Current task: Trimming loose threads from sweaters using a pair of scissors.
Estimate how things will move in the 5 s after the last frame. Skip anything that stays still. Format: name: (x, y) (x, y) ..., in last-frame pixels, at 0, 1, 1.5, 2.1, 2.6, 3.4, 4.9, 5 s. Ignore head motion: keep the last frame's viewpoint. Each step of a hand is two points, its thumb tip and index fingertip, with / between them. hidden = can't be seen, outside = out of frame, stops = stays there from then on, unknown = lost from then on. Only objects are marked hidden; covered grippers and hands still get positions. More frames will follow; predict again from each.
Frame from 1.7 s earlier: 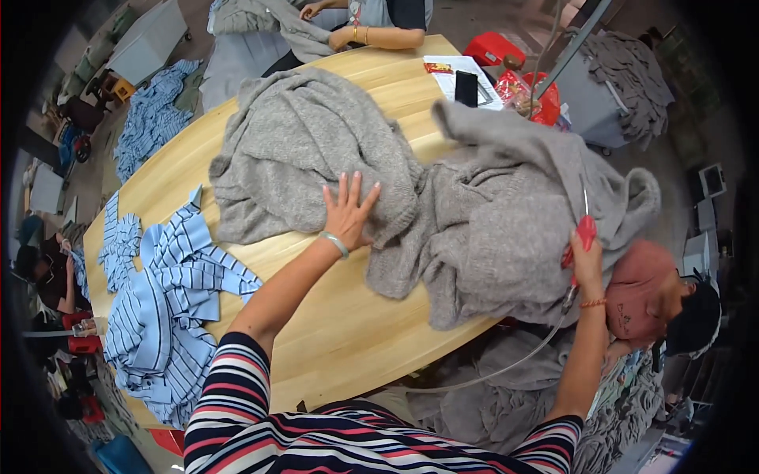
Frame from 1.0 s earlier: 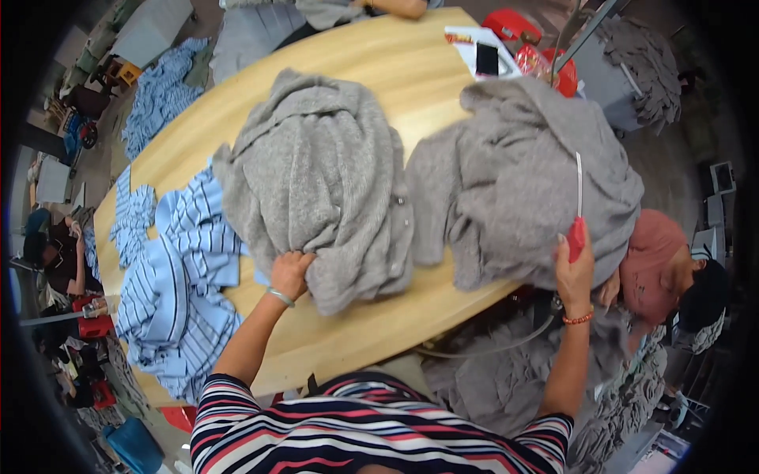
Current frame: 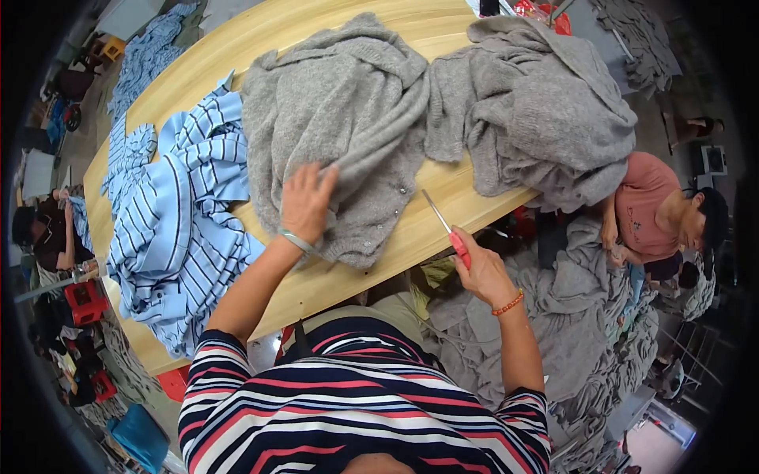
grey knit buttoned cardigan: (338, 136) (332, 136) (323, 142) (323, 142) (320, 140) (309, 130) (330, 146) (330, 146)
red-handled tool with long metal tip: (453, 237) (440, 241) (429, 267) (442, 245) (452, 254) (451, 237) (454, 229) (458, 228)
left hand: (319, 188)/(323, 164) (404, 219)/(413, 189) (404, 216)/(410, 191) (394, 214)/(402, 193) (381, 243)/(383, 217) (248, 227)/(222, 219) (377, 262)/(389, 244) (376, 259)/(386, 243)
right hand: (458, 259)/(460, 227) (451, 261)/(448, 235) (438, 290)/(431, 265) (450, 267)/(449, 243) (455, 274)/(456, 246) (452, 252)/(453, 234) (456, 245)/(458, 227) (458, 245)/(460, 227)

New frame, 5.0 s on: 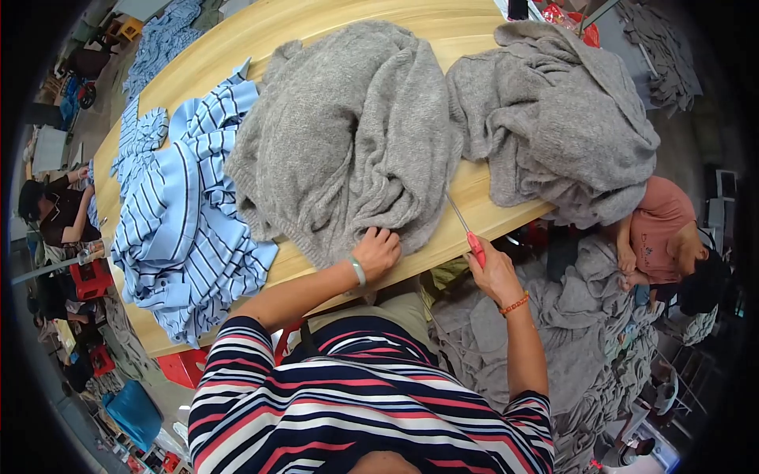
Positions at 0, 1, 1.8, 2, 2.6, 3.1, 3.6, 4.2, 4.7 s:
grey knit buttoned cardigan: (347, 142) (349, 151) (351, 152) (351, 152) (346, 157) stops
red-handled tool with long metal tip: (472, 238) (454, 252) (434, 241) (434, 247) (419, 259) (424, 248) (410, 274) (402, 257) (415, 259)
left hand: (387, 261)/(398, 245) (412, 226)/(415, 202) (412, 226)/(419, 206) (406, 231)/(415, 209) (392, 252)/(395, 227) (387, 258)/(394, 233) (380, 254)/(379, 226) (379, 257)/(379, 233) (375, 263)/(376, 238)
right hand: (471, 256)/(474, 237) (459, 271)/(463, 249) (440, 258)/(442, 242) (440, 264)/(443, 247) (430, 276)/(432, 256) (431, 267)/(432, 244) (418, 289)/(418, 267) (410, 274)/(413, 260) (422, 277)/(423, 254)

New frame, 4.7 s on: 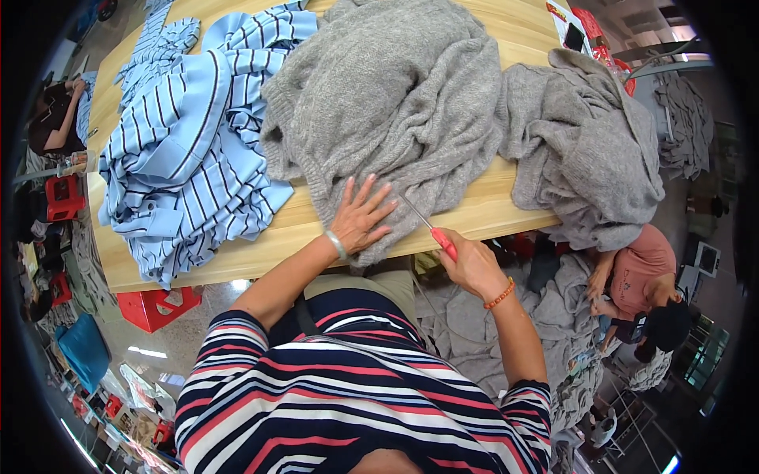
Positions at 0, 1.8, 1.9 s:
red-handled tool with long metal tip: (436, 233) (468, 239) (463, 242)
left hand: (388, 229)/(395, 204) (413, 194)/(420, 175) (413, 194)/(420, 175)
right hand: (441, 253)/(444, 231) (467, 255)/(471, 236) (463, 261)/(467, 242)

